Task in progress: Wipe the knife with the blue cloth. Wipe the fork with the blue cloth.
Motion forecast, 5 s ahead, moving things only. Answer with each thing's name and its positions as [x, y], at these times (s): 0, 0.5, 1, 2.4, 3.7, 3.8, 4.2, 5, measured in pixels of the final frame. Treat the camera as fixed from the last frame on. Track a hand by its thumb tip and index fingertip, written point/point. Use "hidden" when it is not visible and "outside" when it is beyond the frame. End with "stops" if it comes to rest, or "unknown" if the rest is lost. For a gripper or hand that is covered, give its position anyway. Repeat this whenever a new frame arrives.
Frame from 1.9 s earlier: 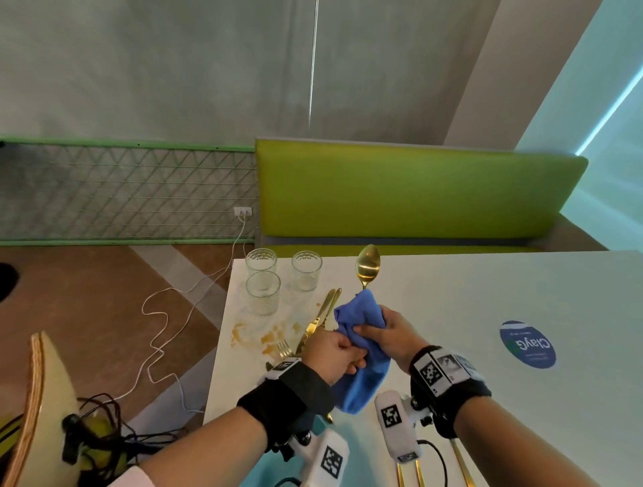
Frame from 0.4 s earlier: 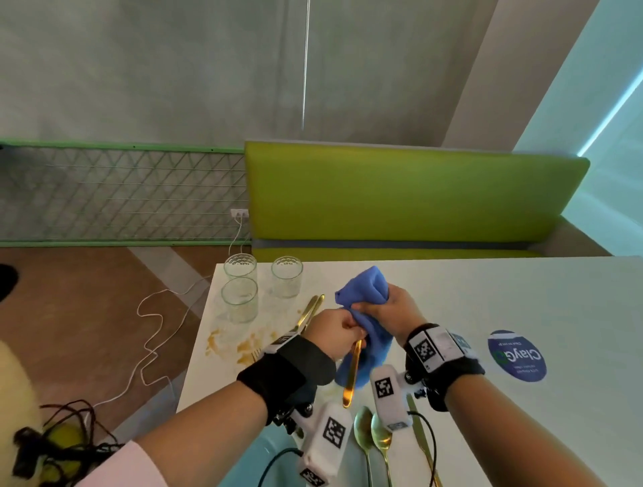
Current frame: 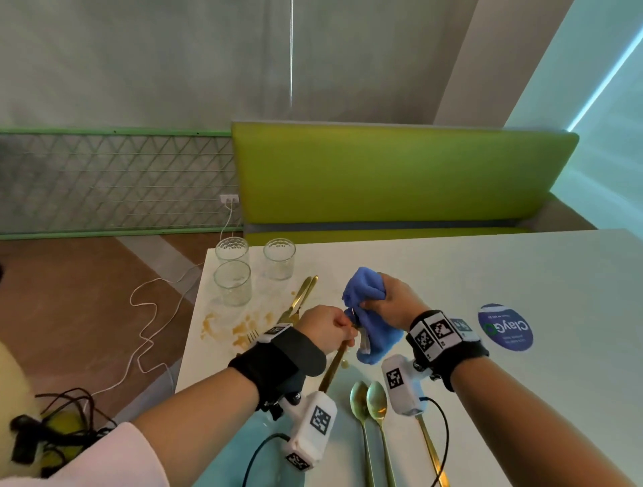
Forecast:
blue cloth: [370, 313] [440, 321] [468, 350] [454, 349] [356, 290] [367, 278] [361, 288] [339, 287]
gold spoon: [342, 349] [378, 398] [413, 443] [398, 428] stops
gold fork: hidden [316, 341] [316, 341] [319, 348] [333, 327] [342, 304] [342, 301] [360, 243]
left hand: [353, 329]/[353, 338] [380, 391]/[379, 397] [414, 450]/[395, 448] [315, 327]/[316, 334] [346, 305]/[340, 315] [350, 316]/[343, 332] [338, 319]/[342, 331] [336, 295]/[339, 303]
right hand: [362, 295]/[361, 293] [432, 289]/[439, 298] [459, 318]/[466, 322] [451, 313]/[453, 319] [354, 263]/[354, 267] [368, 257]/[368, 259] [362, 260]/[365, 263] [335, 260]/[336, 268]

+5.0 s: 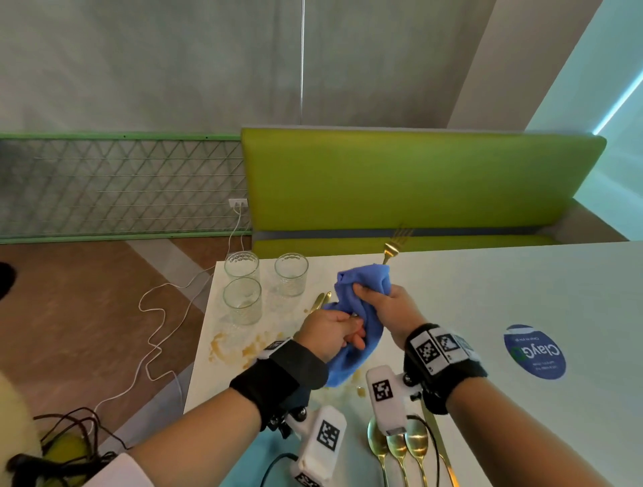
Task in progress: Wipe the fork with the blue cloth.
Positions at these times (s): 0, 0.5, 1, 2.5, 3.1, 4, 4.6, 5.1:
blue cloth: [358, 316] [375, 360] [388, 374] [462, 394] [423, 377] [341, 317] [376, 296] [349, 330]
gold fork: [382, 269] [366, 292] [376, 299] [435, 484] stops
gold fork: [297, 408] [297, 408] [297, 408] [297, 408] [280, 379] [328, 347] [353, 326] [349, 284]
left hand: [354, 324]/[359, 336] [346, 322]/[352, 304] [383, 305]/[382, 307] [348, 383]/[339, 384] [308, 419]/[287, 404] [333, 330]/[329, 339] [342, 337]/[350, 354] [346, 326]/[350, 341]
right hand: [354, 286]/[355, 295] [357, 322]/[363, 334] [369, 350]/[368, 348] [452, 360]/[458, 366] [416, 346]/[421, 350] [334, 308]/[332, 312] [374, 272]/[376, 281] [340, 310]/[351, 320]

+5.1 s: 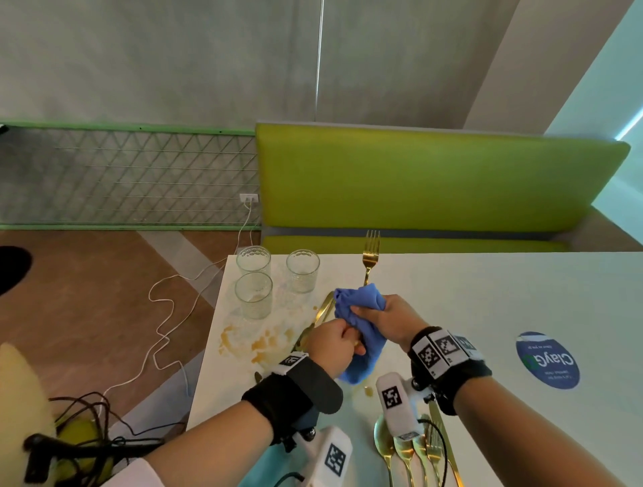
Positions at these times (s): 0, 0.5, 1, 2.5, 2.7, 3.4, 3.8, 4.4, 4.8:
blue cloth: [362, 329] [371, 318] [382, 352] [489, 375] [508, 398] [480, 374] [442, 362] [444, 367] [457, 369]
gold fork: [366, 283] [379, 281] [378, 286] [431, 477] outside [436, 473] stops
gold fork: [325, 312] [325, 312] [325, 312] [325, 312] [325, 312] [325, 312] [325, 312] [326, 325] [354, 311]
left hand: [359, 325]/[361, 341] [383, 339]/[370, 343] [381, 296]/[383, 297] [426, 471]/[421, 468] outside [337, 387]/[329, 387] [311, 324]/[313, 316] [324, 318]/[329, 321] [356, 325]/[351, 319]
right hand: [353, 308]/[364, 320] [362, 308]/[362, 308] [373, 331]/[371, 329] [488, 343]/[491, 356] [500, 366]/[508, 366] [482, 345]/[486, 363] [441, 333]/[444, 337] [445, 341]/[448, 343] [457, 344]/[458, 346]

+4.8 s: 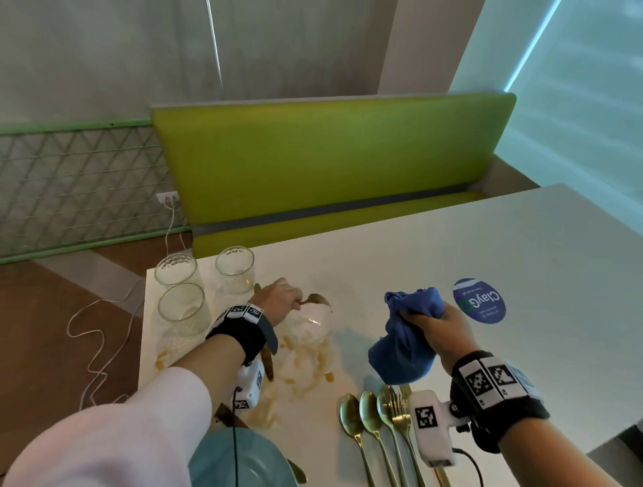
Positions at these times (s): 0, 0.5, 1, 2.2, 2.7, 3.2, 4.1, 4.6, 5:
blue cloth: [405, 336] [337, 311] [317, 303] [314, 304] [324, 295] [319, 293] [351, 352] [442, 333] [465, 355]
gold fork: [299, 301] [293, 318] [299, 342] [317, 270] [317, 284] [322, 274] [331, 296] [360, 362] [409, 457]
left hand: [304, 315]/[298, 309] [295, 303]/[296, 311] [304, 315]/[305, 325] [305, 307]/[311, 329] [306, 309]/[311, 331] [306, 323]/[319, 337] [331, 295]/[331, 297] [361, 349]/[360, 350] [413, 451]/[417, 465]
right hand: [402, 312]/[402, 315] [341, 277]/[335, 285] [298, 277]/[307, 291] [300, 285]/[307, 290] [310, 277]/[320, 286] [305, 283]/[313, 290] [336, 342]/[336, 336] [431, 312]/[440, 316] [457, 330]/[464, 334]

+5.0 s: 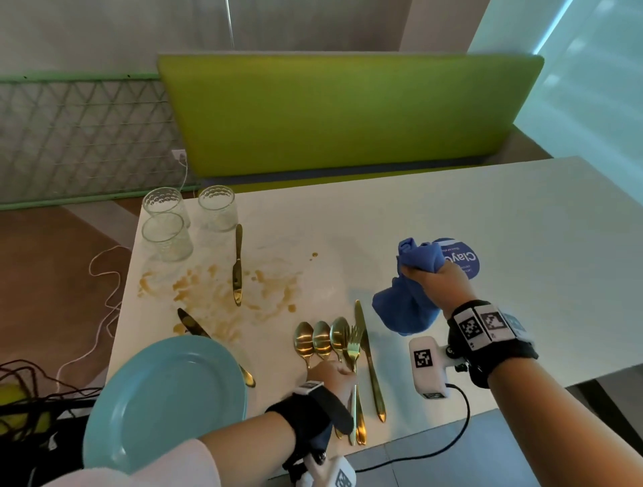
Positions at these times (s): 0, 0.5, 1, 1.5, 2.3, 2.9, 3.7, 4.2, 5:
blue cloth: [409, 289] [389, 288] [351, 270] [342, 268] [352, 272] [313, 229] [279, 205] [319, 191] [287, 198]
gold knife: [238, 265] [238, 265] [238, 265] [240, 267] [255, 272] [266, 224] [266, 225] [249, 213] [285, 184]
left hand: [354, 373]/[356, 384] [339, 346]/[331, 348] [215, 258]/[214, 247] [237, 240]/[242, 248] [247, 247]/[252, 254] [268, 230]/[271, 234] [270, 235]/[271, 240] [250, 234]/[256, 236] [281, 244]/[283, 258]
right hand: [403, 264]/[413, 272] [382, 263]/[393, 272] [344, 249]/[352, 260] [335, 248]/[347, 256] [348, 252]/[357, 257] [345, 195]/[323, 207] [282, 198]/[281, 201] [323, 176]/[319, 182] [296, 187]/[290, 187]

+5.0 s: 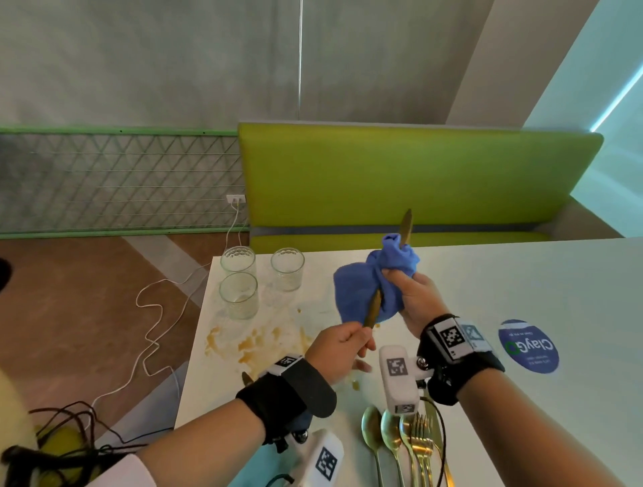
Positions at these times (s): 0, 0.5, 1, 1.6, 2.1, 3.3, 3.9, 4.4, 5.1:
blue cloth: [374, 281] [375, 328] [387, 365] [501, 373] [527, 410] [418, 346] [416, 348] [423, 350] [412, 344]
gold knife: [385, 276] [386, 287] [386, 311] [441, 423] [444, 456] [444, 469] stops
gold knife: [249, 382] [249, 382] [249, 382] [249, 382] [249, 382] [288, 431] [289, 430] [311, 393] [326, 388]
left hand: [367, 329]/[374, 348] [363, 331]/[365, 355] [388, 314]/[385, 313] [443, 430]/[433, 425] [451, 486]/[429, 457] [313, 390]/[292, 388] [297, 397]/[290, 402] [313, 398]/[300, 393] [317, 417]/[313, 408]
right hand: [383, 270]/[379, 271] [376, 320]/[373, 315] [381, 363]/[381, 351] [504, 355]/[509, 365] [523, 390]/[531, 399] [413, 328]/[423, 337] [412, 330]/[425, 341] [417, 332]/[430, 341] [407, 328]/[417, 337]

